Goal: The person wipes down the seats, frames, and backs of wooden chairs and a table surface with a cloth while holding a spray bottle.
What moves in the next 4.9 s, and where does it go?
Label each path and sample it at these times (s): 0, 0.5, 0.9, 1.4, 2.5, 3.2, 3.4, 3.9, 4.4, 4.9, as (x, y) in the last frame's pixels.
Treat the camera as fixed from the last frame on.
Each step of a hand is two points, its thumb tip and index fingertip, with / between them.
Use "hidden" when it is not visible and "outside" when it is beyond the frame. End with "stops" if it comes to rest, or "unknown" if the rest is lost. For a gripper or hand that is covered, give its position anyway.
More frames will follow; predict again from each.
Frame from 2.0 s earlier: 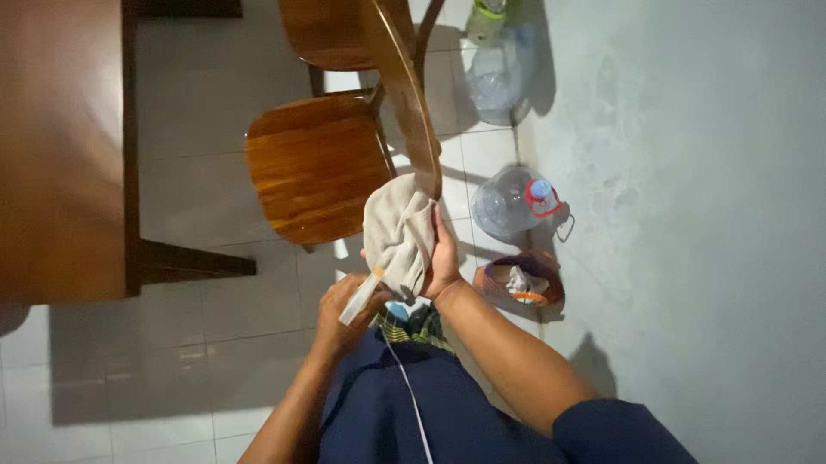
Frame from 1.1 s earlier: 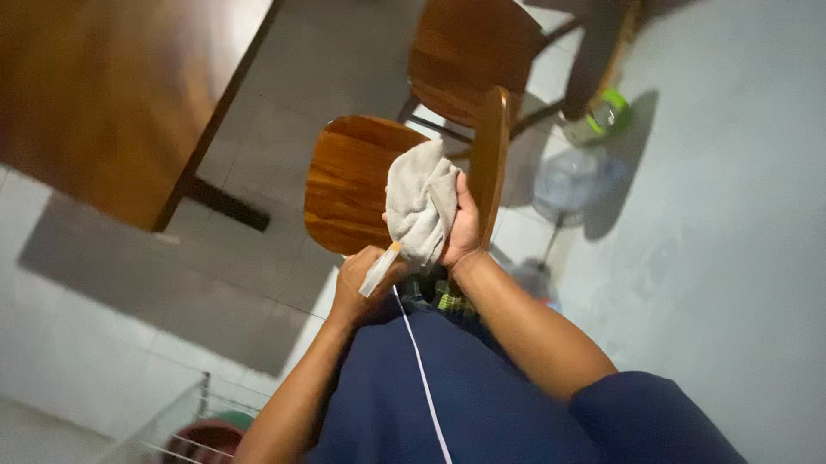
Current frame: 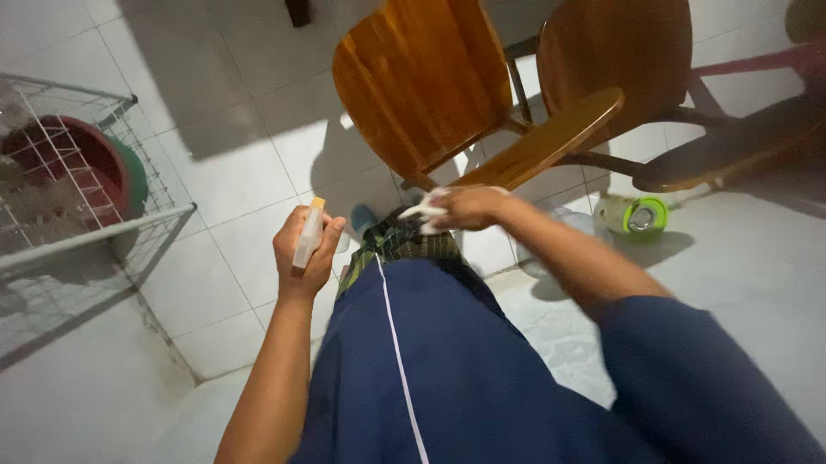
beige cleaning cloth: (432, 210) (440, 212) (431, 205) (438, 202) (490, 183) (559, 134) (503, 162) (524, 143) (558, 123) (549, 126)
clear spray bottle with orange nozzle: (311, 235) (331, 224) (346, 227) (368, 217) (376, 209) (379, 201) (386, 192) (389, 180) (424, 163) (415, 163)
left hand: (342, 219)/(329, 226) (359, 205)/(345, 211) (372, 205)/(357, 213) (396, 199)/(381, 191) (409, 192)/(388, 180) (412, 184)/(391, 172) (421, 176)/(400, 163) (426, 164)/(403, 150) (460, 151)/(440, 135) (454, 151)/(432, 135)
right hand: (428, 230)/(424, 208) (436, 219)/(432, 204) (429, 210)/(433, 202) (440, 207)/(449, 204) (489, 197)/(485, 186) (534, 151)/(533, 147) (496, 179)/(494, 171) (505, 174)/(506, 165) (515, 168)/(518, 157) (520, 174)/(521, 159)

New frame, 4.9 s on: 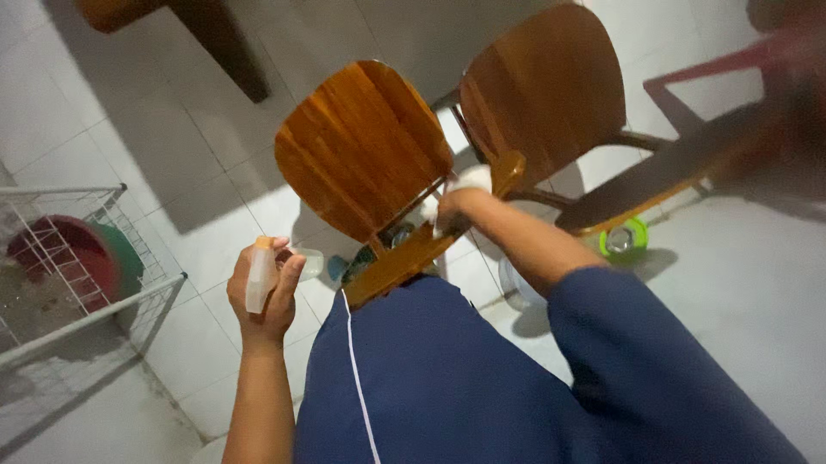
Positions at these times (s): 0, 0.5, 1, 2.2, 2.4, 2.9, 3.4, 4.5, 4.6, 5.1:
beige cleaning cloth: (465, 186) (461, 198) (448, 214) (476, 205) (466, 201) (462, 201) (467, 201) (414, 258) (429, 238) (410, 265)
clear spray bottle with orange nozzle: (263, 273) (254, 278) (247, 286) (222, 299) (220, 298) (205, 310) (216, 305) (212, 340) (217, 339) (202, 361)
left hand: (304, 255)/(285, 242) (293, 257)/(272, 246) (288, 265)/(267, 253) (260, 274)/(241, 265) (262, 277)/(241, 266) (247, 287)/(227, 277) (257, 280)/(237, 272) (251, 317)/(231, 306) (255, 314)/(237, 305) (240, 338)/(222, 327)
right hand: (439, 236)/(445, 219) (442, 245)/(449, 230) (428, 251)/(434, 238) (451, 236)/(458, 223) (436, 238)/(443, 222) (431, 232)/(447, 215) (435, 235)/(443, 211) (411, 275)/(408, 250) (417, 256)/(417, 235) (405, 288)/(394, 271)

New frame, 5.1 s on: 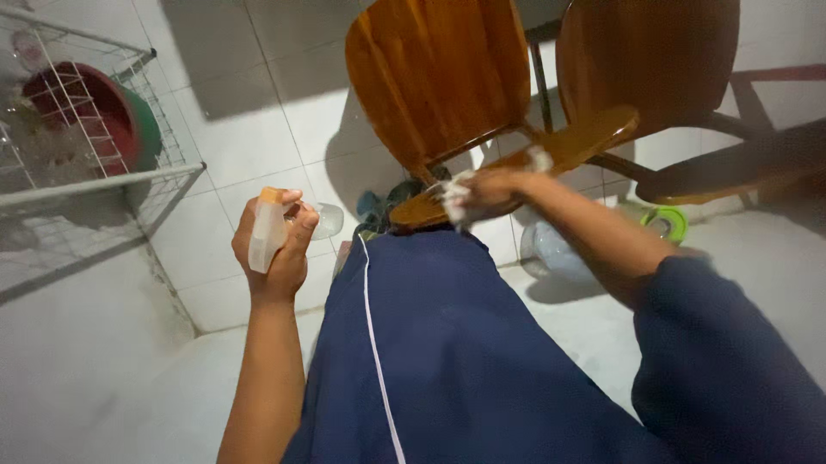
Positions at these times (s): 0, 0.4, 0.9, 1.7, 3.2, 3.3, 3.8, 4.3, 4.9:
beige cleaning cloth: (467, 193) (403, 208) (450, 180) (445, 205) (470, 172) (471, 187) (476, 170) (497, 159) (512, 154)
clear spray bottle with orange nozzle: (271, 229) (234, 225) (227, 223) (237, 209) (280, 172) (277, 176) (302, 170) (326, 151) (348, 134)
left hand: (315, 214)/(295, 199) (284, 212)/(265, 196) (280, 217)/(262, 195) (290, 199)/(272, 177) (332, 156)/(311, 140) (330, 158)/(308, 143) (351, 158)/(330, 141) (376, 141)/(354, 123) (397, 127)/(378, 107)
right hand: (459, 215)/(446, 197) (398, 216)/(398, 203) (416, 203)/(427, 198) (434, 215)/(440, 199) (462, 193)/(468, 181) (458, 203)/(458, 183) (459, 195)/(472, 199) (473, 183)/(484, 177) (488, 183)/(497, 174)

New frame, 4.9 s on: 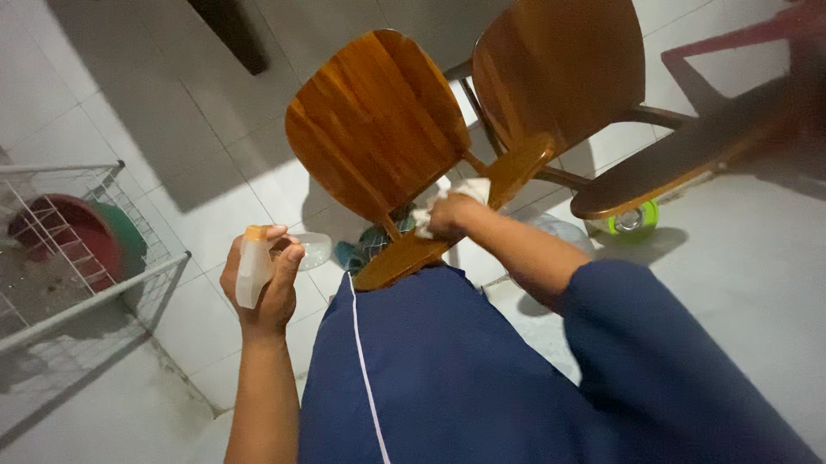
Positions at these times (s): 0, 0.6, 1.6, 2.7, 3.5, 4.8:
beige cleaning cloth: (449, 204) (456, 212) (506, 167) (469, 178) (465, 207) (506, 176)
clear spray bottle with orange nozzle: (257, 266) (265, 273) (260, 282) (274, 274) (272, 266) (257, 292)
left hand: (301, 246)/(282, 233) (308, 252)/(289, 238) (306, 262)/(284, 245) (319, 255)/(300, 240) (315, 246)/(296, 231) (301, 273)/(282, 256)
right hand: (433, 236)/(442, 223) (445, 246)/(449, 230) (466, 212)/(471, 190) (447, 232)/(459, 214) (447, 239)/(448, 230) (467, 206)/(474, 194)

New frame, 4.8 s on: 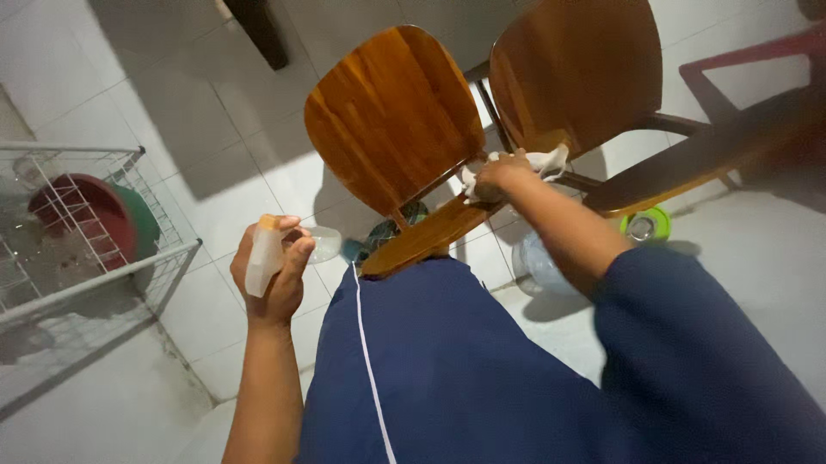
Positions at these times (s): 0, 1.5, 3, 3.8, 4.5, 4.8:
beige cleaning cloth: (519, 169) (395, 258) (460, 210) (544, 156) (434, 247) (477, 270)
clear spray bottle with orange nozzle: (267, 255) (217, 294) (248, 235) (310, 157) (279, 158) (274, 147)
left hand: (311, 240)/(293, 223) (263, 275)/(244, 260) (294, 232)/(283, 210) (351, 171)/(348, 150) (309, 187)/(317, 169) (308, 177)/(313, 155)
right hand: (479, 198)/(486, 187) (391, 278)/(373, 260) (459, 208)/(465, 197) (510, 178)/(555, 176) (412, 264)/(431, 270) (463, 278)/(466, 289)

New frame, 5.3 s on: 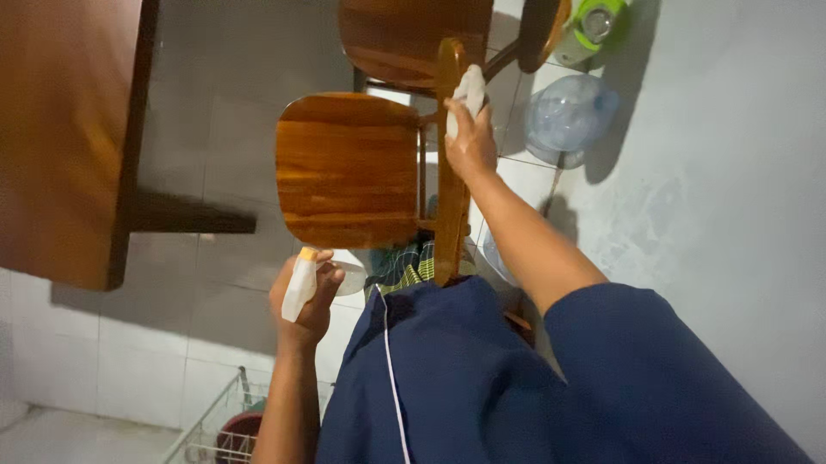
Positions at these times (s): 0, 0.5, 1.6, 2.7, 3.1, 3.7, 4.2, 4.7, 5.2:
beige cleaning cloth: (467, 98) (468, 164) (437, 144) (442, 123) (421, 258) (416, 256) (435, 156) (363, 247) (429, 156)
clear spray bottle with orange nozzle: (303, 284) (281, 312) (265, 319) (246, 341) (273, 319) (279, 339) (266, 356) (262, 346) (405, 230)
left hand: (338, 271)/(326, 257) (315, 298)/(303, 286) (297, 299)/(283, 288) (278, 318)/(261, 309) (302, 291)/(285, 283) (305, 307)/(288, 301) (295, 324)/(276, 316) (296, 326)/(281, 313) (437, 225)/(429, 219)
right hand: (449, 135)/(448, 107) (448, 200)/(450, 177) (412, 192)/(410, 176) (429, 161)/(431, 153) (429, 257)/(425, 255) (422, 257)/(417, 253) (409, 192)/(402, 183) (371, 234)/(358, 221) (458, 133)/(425, 128)

